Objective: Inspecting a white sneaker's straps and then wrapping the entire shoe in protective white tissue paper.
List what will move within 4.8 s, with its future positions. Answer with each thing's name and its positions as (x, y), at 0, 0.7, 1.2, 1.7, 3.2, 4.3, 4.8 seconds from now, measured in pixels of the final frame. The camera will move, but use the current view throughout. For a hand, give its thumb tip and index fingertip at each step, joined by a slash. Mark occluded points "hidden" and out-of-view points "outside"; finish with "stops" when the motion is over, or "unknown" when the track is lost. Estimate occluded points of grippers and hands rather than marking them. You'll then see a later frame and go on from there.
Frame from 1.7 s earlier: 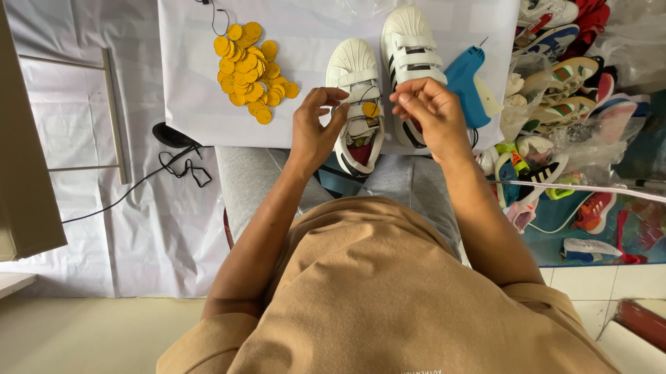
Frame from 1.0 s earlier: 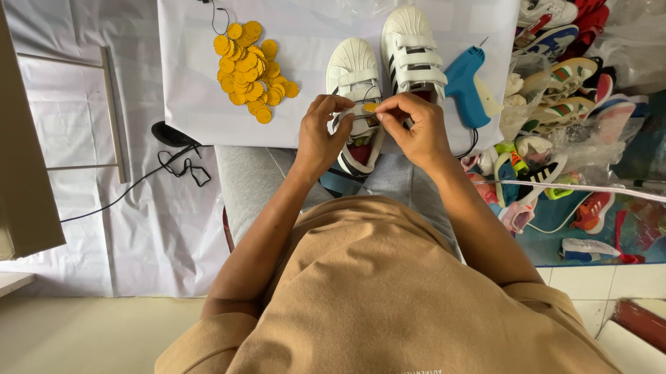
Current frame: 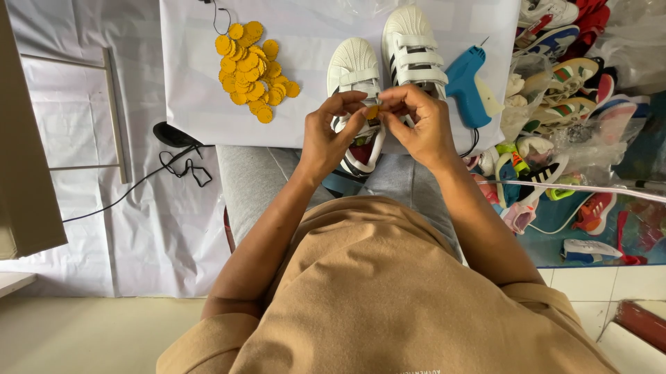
round yellow tag on black string: (371, 111) (348, 99) (354, 101) (351, 102) hidden (342, 106) (342, 96)
left hand: (366, 111)/(366, 96) (336, 88)/(343, 80) (337, 94)/(346, 88) (334, 94)/(345, 88) (328, 90)/(333, 86) (340, 88)/(335, 82) (341, 85)/(340, 78)
right hand: (380, 112)/(379, 98) (375, 115)/(377, 91) (359, 118)/(358, 109) (364, 120)/(347, 102) (377, 128)/(378, 120) (388, 112)/(387, 110) (388, 111)/(388, 111)

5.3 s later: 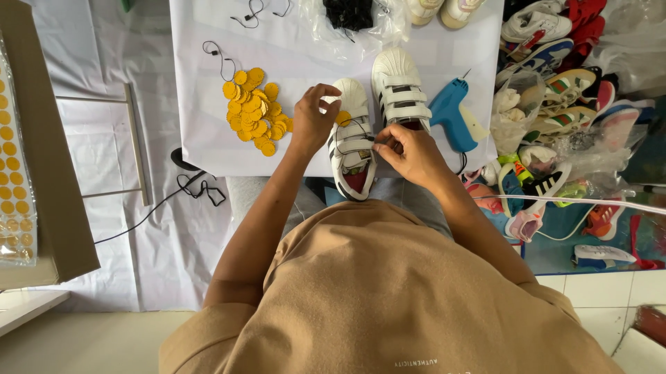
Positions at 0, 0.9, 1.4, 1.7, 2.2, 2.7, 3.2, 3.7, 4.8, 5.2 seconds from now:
black tag string: (283, 8) (283, 8) (283, 8) (283, 8) (283, 8) (283, 8) (283, 8) (283, 8) (281, 15) outside
left hand: (335, 103)/(338, 94) (347, 177)/(330, 135) (348, 177)/(330, 134) (347, 178)/(329, 137) (348, 177)/(328, 136) (351, 177)/(329, 134) (256, 79)/(242, 69) (263, 57)/(245, 26) (307, 88)/(284, 90) (300, 43)/(289, 2)
right hand: (379, 148)/(379, 141) (369, 172)/(379, 153) (365, 170)/(377, 151) (364, 172)/(377, 152) (364, 173)/(376, 156) (364, 170)/(376, 152) stops

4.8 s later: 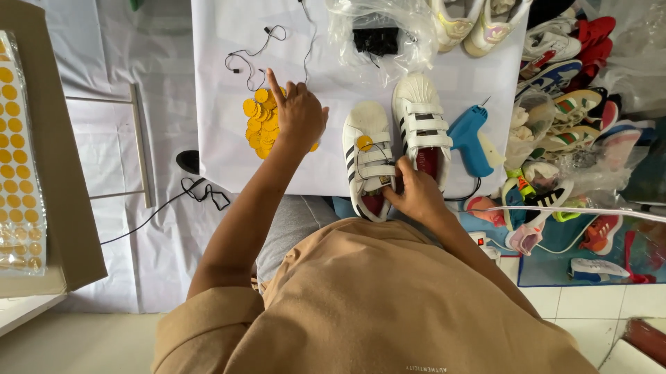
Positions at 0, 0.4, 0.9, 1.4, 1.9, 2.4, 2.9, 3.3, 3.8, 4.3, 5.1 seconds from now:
white sneaker with black stripes and yellow tag: (369, 159) (370, 159) (369, 159) (368, 158) (368, 159) (373, 150) (374, 131) (372, 136) (371, 137) (371, 137) (367, 131)
clear plastic bag of black strings: (379, 38) (379, 38) (379, 38) (374, 30) (311, 6) stops
black tag string: (310, 39) (302, 6) (310, 45) (305, 60) (300, 74) stops
pair of white sneakers with pastel heels: (477, 25) (477, 25) (477, 25) (477, 25) (477, 25) (477, 25) (477, 25) (477, 25) (475, 4) (475, 3) (485, 16)
left hand: (328, 108)/(304, 110) (324, 64)/(315, 23) (332, 85)/(316, 61) (334, 38)/(323, 17) (264, 24)/(257, 0) (333, 128)/(327, 113) (349, 148)/(344, 132) (375, 179)/(351, 142) (372, 174)/(349, 138) (373, 174)/(349, 139) (355, 159)/(350, 169)
right hand: (386, 190)/(399, 175) (385, 190)/(400, 175) (385, 190)/(399, 173) (384, 189)/(398, 174) (384, 190)/(397, 175) (398, 165)/(409, 154) (394, 150)/(405, 141) (403, 143)/(408, 132) (431, 52)/(454, 17) (448, 45)/(470, 28) (451, 61)/(475, 45)

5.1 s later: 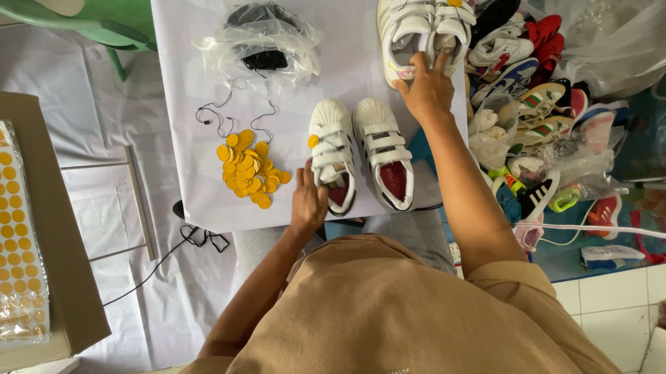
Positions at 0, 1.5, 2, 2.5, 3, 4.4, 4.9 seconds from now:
white sneaker with black stripes and yellow tag: (332, 156) (316, 71) (309, 53) (310, 70) stops
white sneaker with black stripes and red insole: (384, 153) (384, 153) (384, 153) (384, 153) (387, 177) (328, 196) (326, 200)
clear plastic bag of black strings: (260, 52) (234, 42) (215, 36) (204, 53) (229, 107) (232, 120) (232, 120)
pair of white sneakers with pastel heels: (425, 37) (427, 55) stops
left hand: (322, 184)/(319, 194) (237, 71)/(236, 78) (212, 69)/(220, 70) (211, 85)/(217, 85) (207, 106)/(218, 106) (335, 200)/(322, 168) (329, 176)/(321, 147)
right hand: (397, 82)/(415, 65) (328, 141)/(323, 113) (314, 106)/(319, 89) (335, 119)/(344, 84) (399, 180)/(412, 152) (357, 196)/(364, 175) (355, 196)/(363, 172)

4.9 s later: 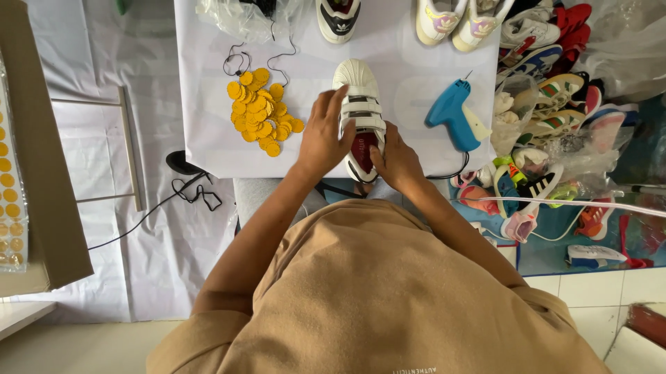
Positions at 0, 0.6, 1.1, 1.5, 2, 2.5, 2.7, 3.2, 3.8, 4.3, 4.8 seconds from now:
white sneaker with black stripes and red insole: (360, 118) (370, 124) (374, 123) (367, 121) (362, 121) stops
left hand: (349, 120)/(346, 84) (369, 99)/(368, 96) (341, 84)/(343, 78) (327, 63)/(330, 61) (335, 99)/(336, 88) (338, 97)/(341, 88) (334, 100)/(343, 89) (350, 117)/(344, 90) (349, 133)/(355, 99) (350, 118)/(358, 95) (346, 119)/(357, 97)
right hand: (371, 147)/(382, 124) (375, 146)/(384, 125) (376, 146)/(383, 127) (373, 147)/(380, 125) (384, 117)/(389, 99) (372, 84)/(372, 88) (369, 86)/(369, 91) (375, 95)/(368, 87) (369, 118)/(369, 89) (366, 134)/(369, 91) (400, 74)/(385, 58)

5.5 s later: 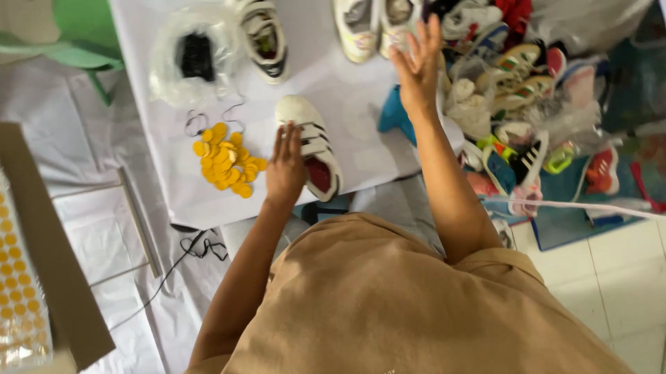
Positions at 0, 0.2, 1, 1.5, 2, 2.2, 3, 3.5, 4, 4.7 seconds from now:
clear bag of white tissue paper: (470, 109) (470, 109) (470, 109) (470, 109) (470, 109) (470, 109) (470, 110) (460, 115) (510, 109) (476, 196)
left hand: (283, 163)/(297, 127) (297, 150)/(305, 123) (310, 155)/(300, 124) (308, 161)/(301, 131) (324, 153)/(314, 128) (367, 147)/(361, 123) (414, 123)/(415, 113) (418, 130)/(420, 120) (430, 147)/(436, 136) (469, 236)/(471, 248)
right hand: (397, 56)/(434, 23) (442, 91)/(471, 74) (440, 161)/(459, 143) (422, 168)/(439, 148) (470, 141)/(486, 129) (483, 131)/(489, 123) (457, 103)/(468, 102) (451, 109)/(468, 111) (558, 91)/(562, 91) (568, 179)/(567, 193)

